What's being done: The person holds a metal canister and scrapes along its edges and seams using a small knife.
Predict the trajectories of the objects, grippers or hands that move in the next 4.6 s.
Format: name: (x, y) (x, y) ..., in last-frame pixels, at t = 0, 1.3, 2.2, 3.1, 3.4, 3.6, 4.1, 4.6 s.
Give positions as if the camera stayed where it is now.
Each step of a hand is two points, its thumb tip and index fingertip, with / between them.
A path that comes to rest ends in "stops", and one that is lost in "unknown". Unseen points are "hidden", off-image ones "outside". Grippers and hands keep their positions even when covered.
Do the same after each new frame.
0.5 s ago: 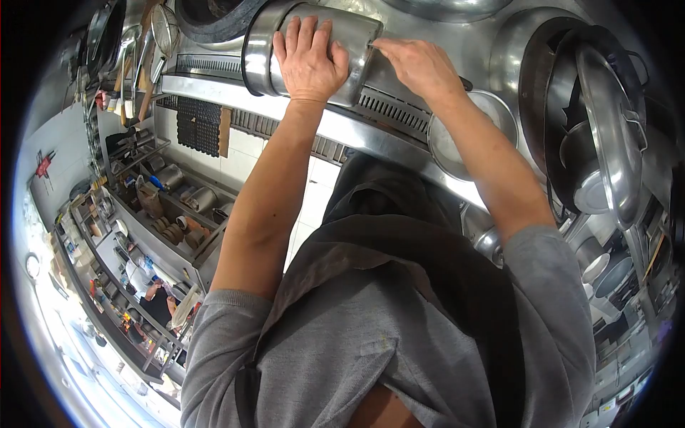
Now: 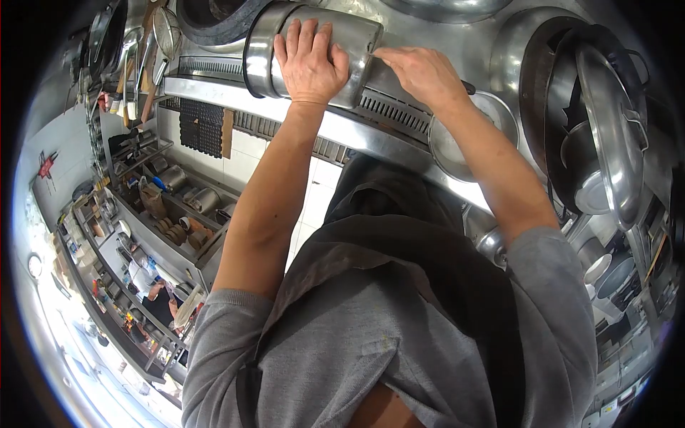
stainless steel canister: (311, 57) (289, 59) (315, 47) stops
small knife: (378, 56) (386, 36) (391, 53) (384, 43) (386, 41) (382, 54) (385, 44) (383, 43)
left hand: (336, 45)/(330, 26) (335, 51)/(319, 23) (348, 34)/(343, 16) stops
right hand: (389, 60)/(380, 51) (397, 43)/(390, 33) (398, 57)/(398, 54) (392, 50)/(388, 45) (393, 46)/(389, 41) (390, 56)/(384, 50) (393, 50)/(388, 46) (391, 48)/(386, 43)

